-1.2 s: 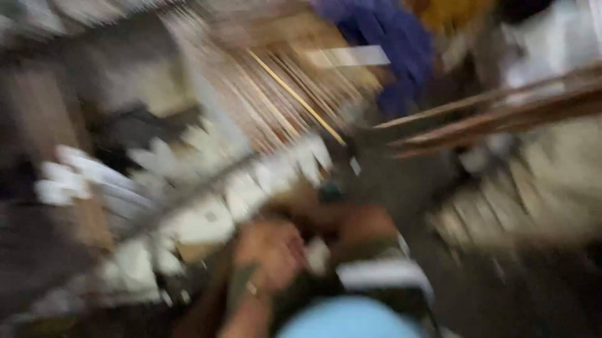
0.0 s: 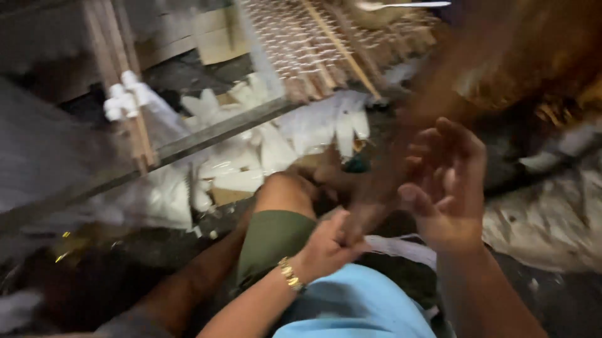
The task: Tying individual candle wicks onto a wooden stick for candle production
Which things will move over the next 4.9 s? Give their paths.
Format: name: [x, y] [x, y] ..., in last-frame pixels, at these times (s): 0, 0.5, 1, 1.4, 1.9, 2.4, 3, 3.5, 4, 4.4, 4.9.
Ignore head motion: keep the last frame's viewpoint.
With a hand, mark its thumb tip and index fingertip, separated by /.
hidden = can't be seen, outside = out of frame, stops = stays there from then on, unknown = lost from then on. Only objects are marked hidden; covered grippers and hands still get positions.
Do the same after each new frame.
bundle of wooden sticks: [428, 117] [157, 35] [36, 66] [53, 69] [75, 70] [90, 65] [121, 150] stops
single wooden stick: hidden hidden hidden hidden hidden hidden [24, 49] [471, 149] [507, 267] [495, 268] [488, 267]
left hand: [364, 240]/[357, 218] [203, 105]/[207, 112] [100, 140]/[106, 152] [109, 133]/[111, 142] [109, 123]/[97, 129] [113, 117]/[114, 117] [71, 121]/[78, 122] [377, 222]/[390, 196] [346, 249]/[348, 245] [349, 243]/[358, 235] [353, 238]/[360, 229]
right hand: [412, 186]/[446, 128] [441, 178]/[442, 167] [427, 177]/[425, 172] [420, 183]/[419, 177] [410, 187]/[408, 180] [406, 194]/[403, 184] [406, 194]/[401, 184] [542, 114]/[533, 72] [567, 290]/[544, 268] [509, 275]/[501, 263] [501, 273]/[495, 262]

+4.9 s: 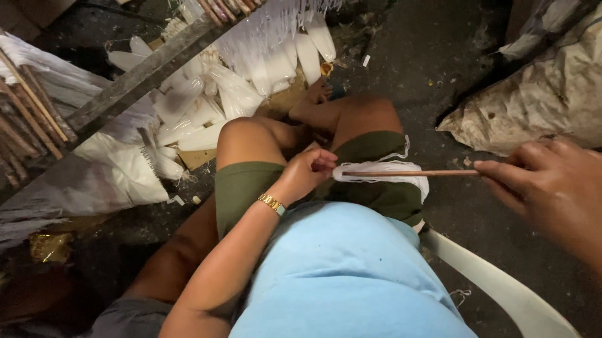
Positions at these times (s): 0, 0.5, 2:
single wooden stick: [470, 173] [449, 159] [369, 91]
bundle of white candle wicks: [381, 172] [372, 163] [324, 145]
left hand: [329, 173]/[334, 162] [323, 141]/[311, 118] [205, 85]/[227, 64]
right hand: [484, 176]/[477, 166] [505, 171]/[487, 162] [392, 92]/[370, 76]

